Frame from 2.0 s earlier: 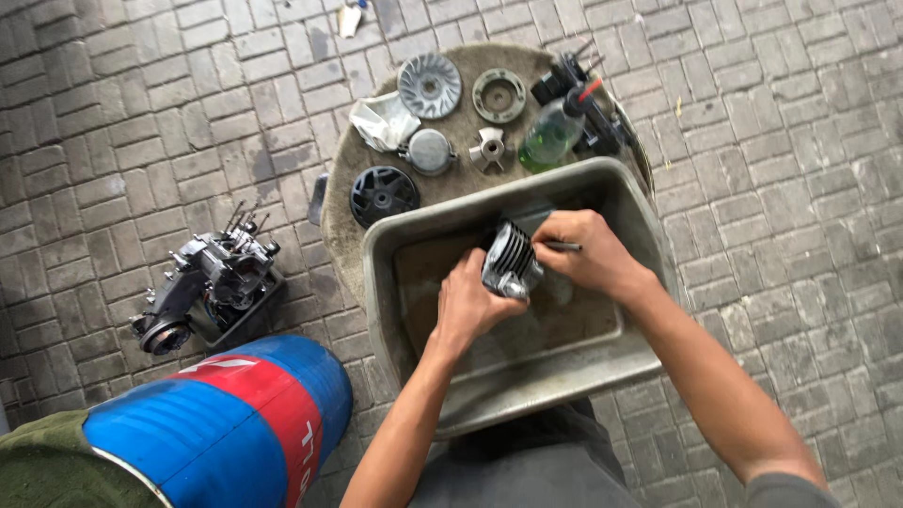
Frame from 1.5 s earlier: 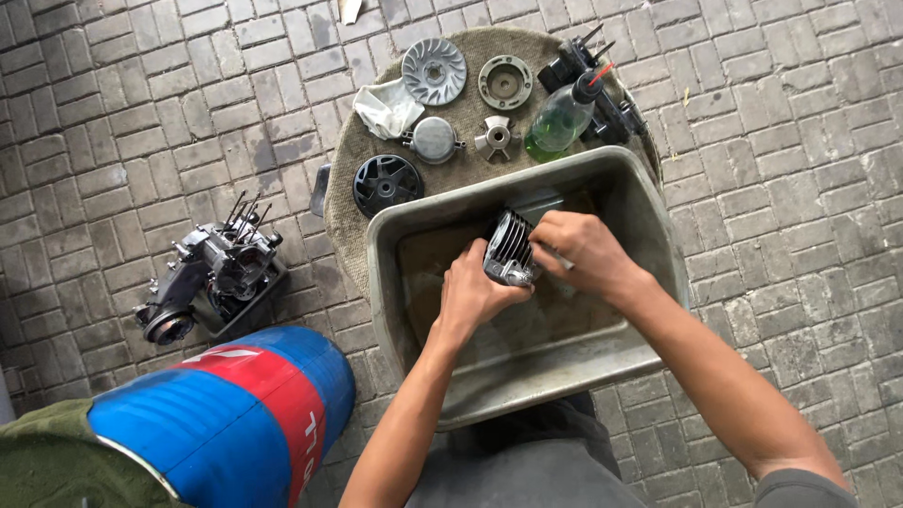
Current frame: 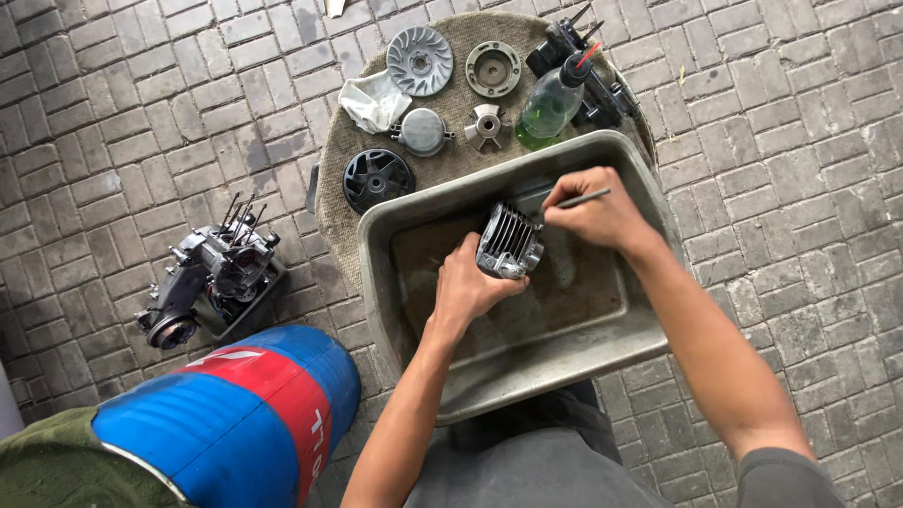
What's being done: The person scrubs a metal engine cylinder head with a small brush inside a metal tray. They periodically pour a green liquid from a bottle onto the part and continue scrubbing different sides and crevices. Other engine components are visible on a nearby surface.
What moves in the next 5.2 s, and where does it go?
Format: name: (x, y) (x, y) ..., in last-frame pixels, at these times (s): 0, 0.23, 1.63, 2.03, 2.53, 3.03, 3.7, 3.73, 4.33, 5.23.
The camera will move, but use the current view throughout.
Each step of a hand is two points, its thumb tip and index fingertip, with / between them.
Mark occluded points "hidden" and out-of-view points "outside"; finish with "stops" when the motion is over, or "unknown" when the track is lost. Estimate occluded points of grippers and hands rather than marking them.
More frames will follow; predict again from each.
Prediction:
small thin brush: (576, 202) (568, 207) (577, 215) (562, 203) (547, 226) (548, 244) (548, 202) (551, 199) (526, 221) (582, 255)
left hand: (527, 286)/(487, 254) (529, 285)/(489, 254) (527, 286)/(487, 254) (528, 288)/(487, 253) (527, 288)/(487, 255) (526, 289)/(487, 258) (524, 287)/(488, 251) (524, 287)/(488, 250) (527, 287)/(489, 252) (528, 309)/(501, 260)
right hand: (542, 213)/(546, 209) (531, 225)/(535, 222) (540, 230)/(543, 225) (533, 229)/(532, 228) (512, 245)/(521, 244) (517, 250)/(527, 248) (519, 229)/(524, 226) (518, 228)/(525, 224) (500, 243)/(507, 240) (551, 247)/(549, 252)

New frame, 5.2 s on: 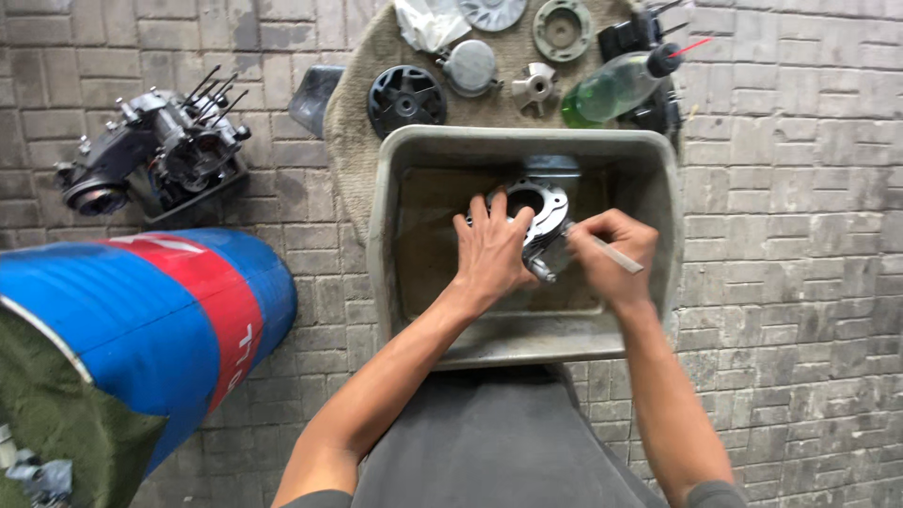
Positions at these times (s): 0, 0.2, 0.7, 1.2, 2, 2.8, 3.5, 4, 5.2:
small thin brush: (605, 248) (605, 252) (613, 248) (635, 246) (577, 264) (596, 259) (583, 253) (592, 240) (587, 220)
left hand: (529, 284)/(522, 228) (529, 285)/(522, 231) (529, 285)/(527, 226) (533, 281)/(525, 227) (526, 278)/(514, 224) (526, 279)/(518, 223) (525, 272)/(510, 216) stops
right hand: (577, 232)/(575, 235) (574, 232)/(573, 239) (582, 228)/(580, 235) (607, 229)/(609, 231) (547, 248)/(553, 251) (571, 235)/(571, 243) (557, 234)/(559, 237) (564, 217)/(566, 222) (563, 205)/(565, 210)

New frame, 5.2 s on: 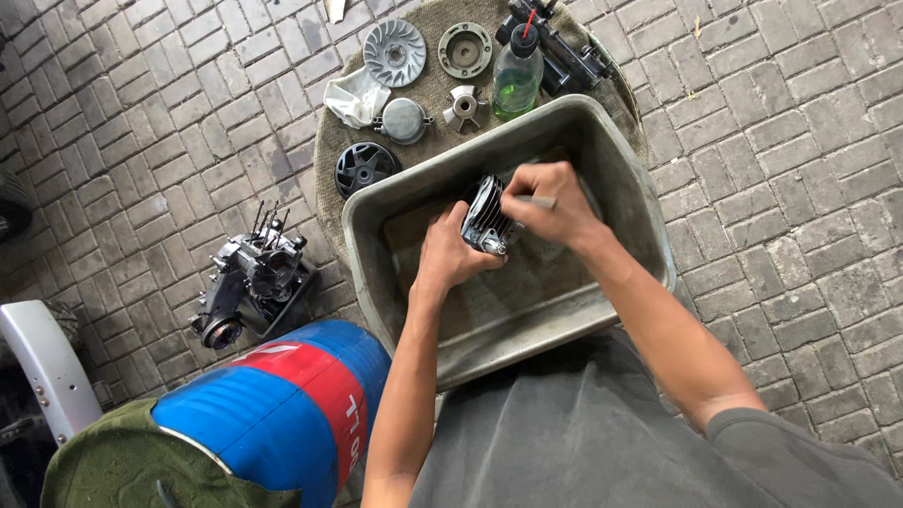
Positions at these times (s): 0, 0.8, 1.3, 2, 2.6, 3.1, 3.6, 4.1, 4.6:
small thin brush: (531, 202) (520, 214) (516, 235) (520, 230) (522, 226) (519, 224) (510, 208) (535, 218) (548, 215)
right hand: (502, 199)/(507, 202) (491, 219)/(496, 219) (490, 224)/(495, 235) (497, 217)/(499, 223) (495, 221)/(498, 223) (494, 219)/(495, 226) (490, 211)/(500, 216) (505, 216)/(508, 215) (521, 216)/(525, 213)

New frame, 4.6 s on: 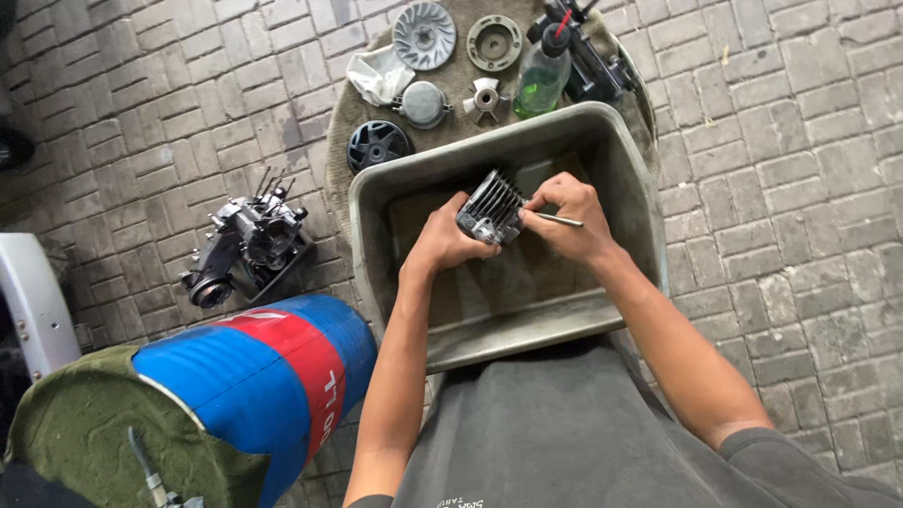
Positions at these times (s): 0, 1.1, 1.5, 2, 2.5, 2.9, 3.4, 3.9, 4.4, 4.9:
small thin brush: (552, 217) (552, 238) (534, 245) (549, 229) (576, 191) (581, 191) (567, 205) (573, 204) (560, 182) (545, 195)
right hand: (525, 214)/(529, 212) (536, 218)/(541, 223) (521, 223)/(523, 228) (531, 209)/(534, 212) (545, 197)/(547, 195) (545, 190)/(547, 189) (548, 206)/(549, 207) (539, 204)/(542, 199) (550, 193)/(551, 195) (524, 103)/(593, 34)

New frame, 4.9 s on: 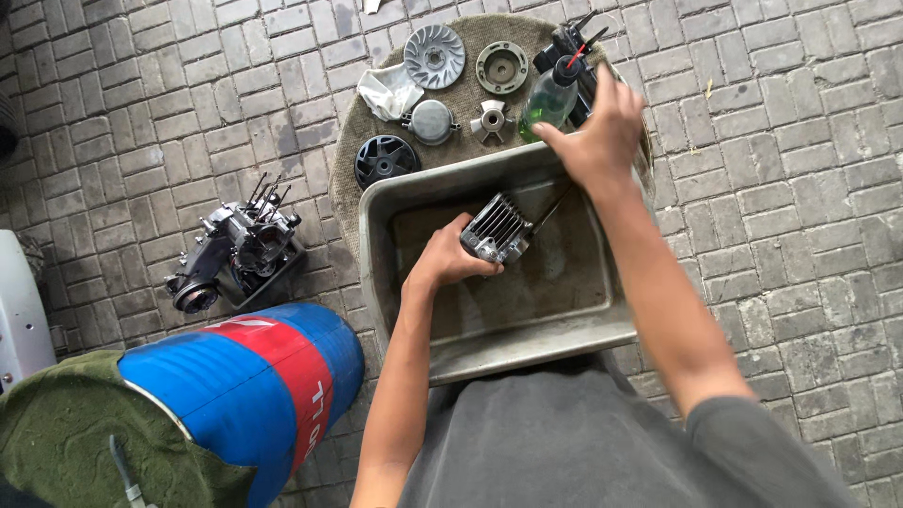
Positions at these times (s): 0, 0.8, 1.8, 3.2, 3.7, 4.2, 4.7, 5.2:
finned metal engine cylinder: (497, 231) (495, 233) (494, 231) (445, 247) (464, 243) (466, 249) (463, 246) (467, 235)
clear bottle of green liquid with red nozzle: (552, 100) (625, 290) (628, 294) (612, 320) (587, 311) (592, 308) (577, 301) (591, 283)
left hand: (498, 270)/(478, 240) (497, 272)/(479, 237) (500, 271)/(482, 235) (465, 273)/(453, 245) (452, 268)/(459, 229) (444, 272)/(469, 224) (434, 267)/(463, 218) (443, 262)/(465, 207)
right hand: (534, 126)/(603, 66) (581, 276)/(584, 261) (558, 274)/(579, 276) (554, 304)/(571, 295) (530, 300)/(551, 269) (531, 296)/(556, 274) (507, 312)/(537, 274) (520, 304)/(541, 258)

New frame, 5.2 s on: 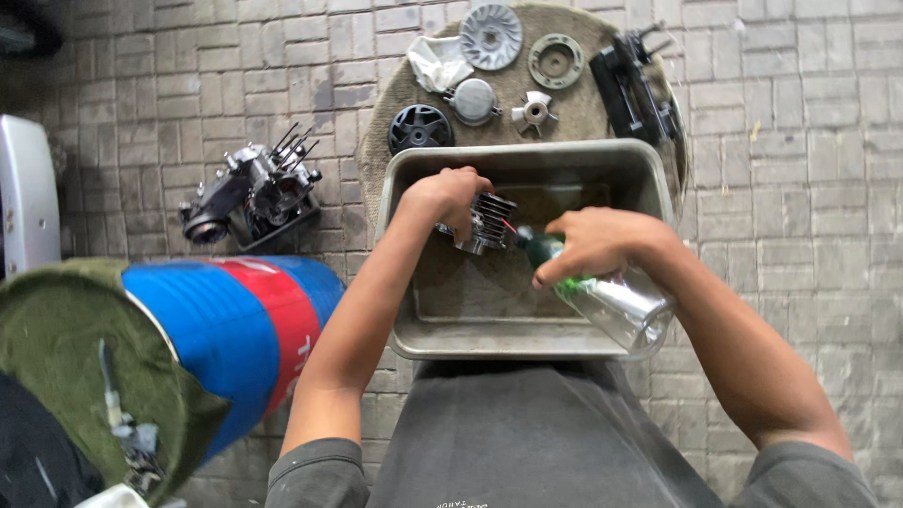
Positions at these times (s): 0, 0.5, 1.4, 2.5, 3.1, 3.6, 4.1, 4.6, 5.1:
finned metal engine cylinder: (485, 222) (490, 223) (475, 224) (495, 239) (491, 240) (489, 235) (498, 212) (497, 219) (510, 221)
small thin brush: (569, 217) (569, 217) (569, 217) (569, 217) (569, 217) (569, 217) (578, 216) (589, 230) (565, 214)
clear bottle of green liquid with red nozzle: (600, 289) (618, 283) (593, 292) (621, 87) (607, 101) stops
left hand: (457, 242)/(489, 193) (457, 251)/(494, 199) (438, 249)/(476, 197) (471, 273)/(487, 214) (472, 274)/(479, 217) (467, 270)/(478, 211) (485, 246)/(481, 185) (498, 221)/(474, 207) (496, 236)/(519, 232)
right hand: (526, 295)/(554, 257) (556, 295)/(567, 261) (529, 289)/(553, 255) (582, 90)/(643, 41) (574, 109)/(626, 79) (577, 197)/(590, 210) (577, 210)/(593, 216) (588, 223)/(589, 238) (541, 207)/(548, 230)

